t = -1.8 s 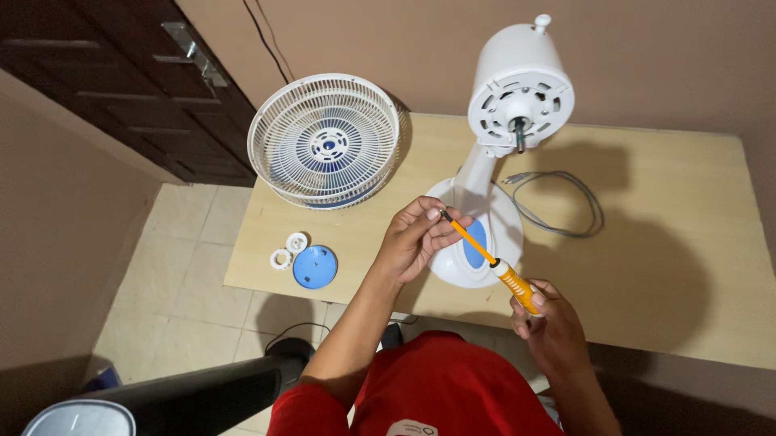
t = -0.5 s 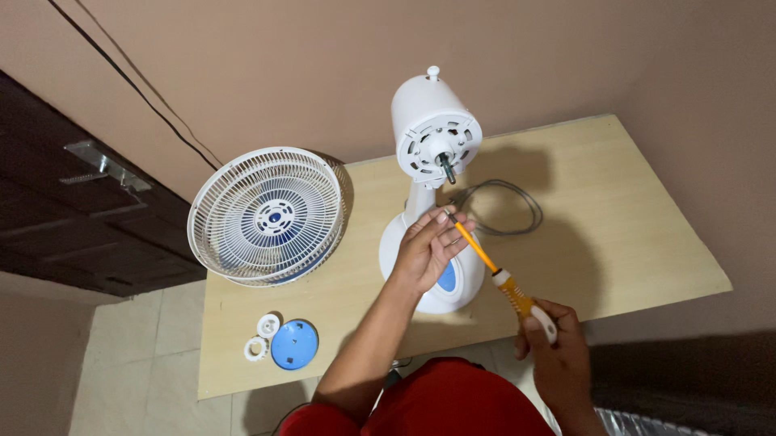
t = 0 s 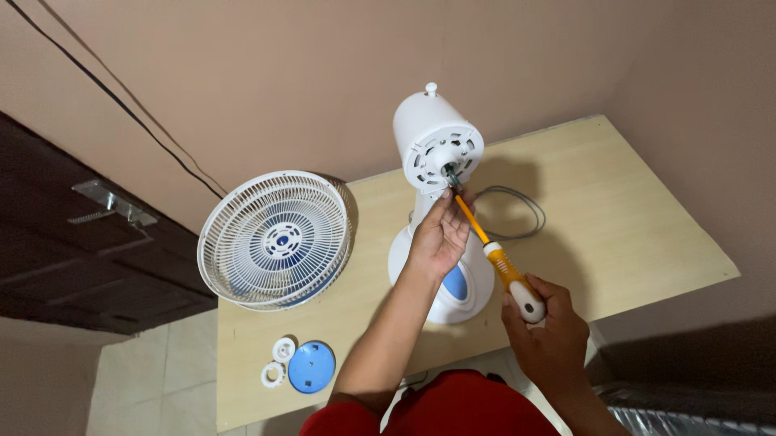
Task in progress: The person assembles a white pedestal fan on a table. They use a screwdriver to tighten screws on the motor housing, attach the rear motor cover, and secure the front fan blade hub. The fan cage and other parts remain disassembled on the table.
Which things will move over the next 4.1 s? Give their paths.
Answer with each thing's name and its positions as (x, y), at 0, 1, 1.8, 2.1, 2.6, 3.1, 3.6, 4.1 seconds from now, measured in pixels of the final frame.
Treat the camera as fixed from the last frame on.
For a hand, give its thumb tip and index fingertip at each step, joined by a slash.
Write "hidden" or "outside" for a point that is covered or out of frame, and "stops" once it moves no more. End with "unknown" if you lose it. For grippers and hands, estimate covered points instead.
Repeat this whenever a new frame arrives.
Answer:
orange and white screwdriver: (492, 251) (489, 238) (482, 242) (479, 243) (478, 241) stops
left hand: (445, 193)/(455, 189) (444, 188)/(454, 185) (467, 244)/(487, 231) (470, 238)/(474, 237) (475, 243)/(501, 227) (477, 261)/(489, 249) (484, 241)/(492, 239) (472, 257)/(500, 233)
right hand: (506, 299)/(534, 278) (501, 289)/(528, 267) (530, 277)/(490, 283) (498, 301)/(514, 268) (498, 296)/(509, 284) (506, 297)/(507, 288) (490, 309)/(508, 279) (505, 290)/(505, 314)

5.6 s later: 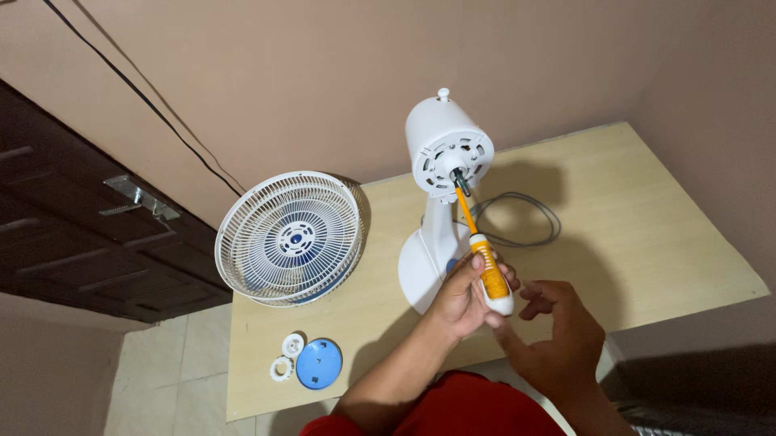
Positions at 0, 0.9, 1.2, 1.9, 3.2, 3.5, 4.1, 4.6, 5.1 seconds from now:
orange and white screwdriver: (479, 243) (481, 240) (482, 241) (491, 240) (488, 235) (489, 234) (496, 232) (493, 235) (491, 236)
left hand: (478, 257)/(493, 255) (475, 255)/(510, 233) (477, 253)/(495, 245) (478, 252)/(518, 227) (477, 252)/(515, 221) (484, 249)/(508, 224) (492, 244)/(507, 233) (495, 242)/(501, 241) (492, 246)/(499, 241)
right hand: (493, 314)/(527, 287) (513, 291)/(502, 311) (510, 295)/(519, 286) (510, 295)/(512, 310) (524, 282)/(500, 306) (542, 277)/(504, 301) (501, 293)/(543, 255) (502, 270)/(523, 264) (500, 275)/(520, 265)

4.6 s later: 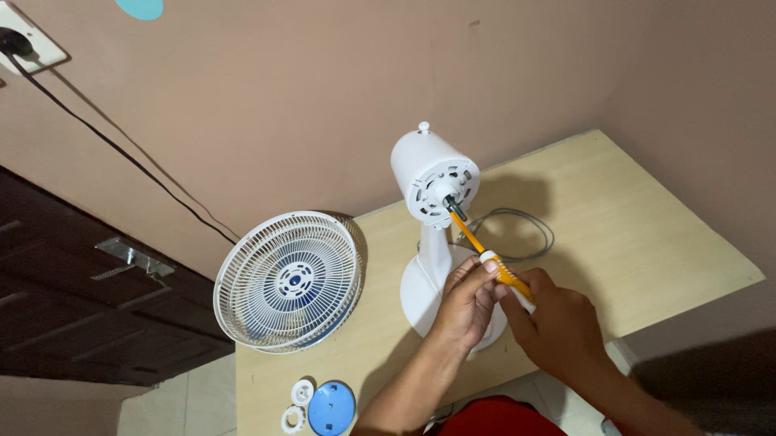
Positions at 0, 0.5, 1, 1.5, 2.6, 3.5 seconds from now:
orange and white screwdriver: (487, 258) (485, 259) (453, 308) (419, 334) (442, 344) (482, 320)
small dark screw: hidden hidden hidden hidden (374, 320) (409, 282)
left hand: (490, 265)/(496, 262) (488, 269)/(494, 263) (438, 310)/(436, 297) (311, 414)/(296, 410) (362, 321)/(365, 313) (400, 284)/(409, 277)
right hand: (501, 293)/(520, 284) (500, 297)/(518, 285) (479, 327)/(476, 329) (444, 343)/(441, 351) (470, 360)/(465, 359) (508, 344)/(502, 336)

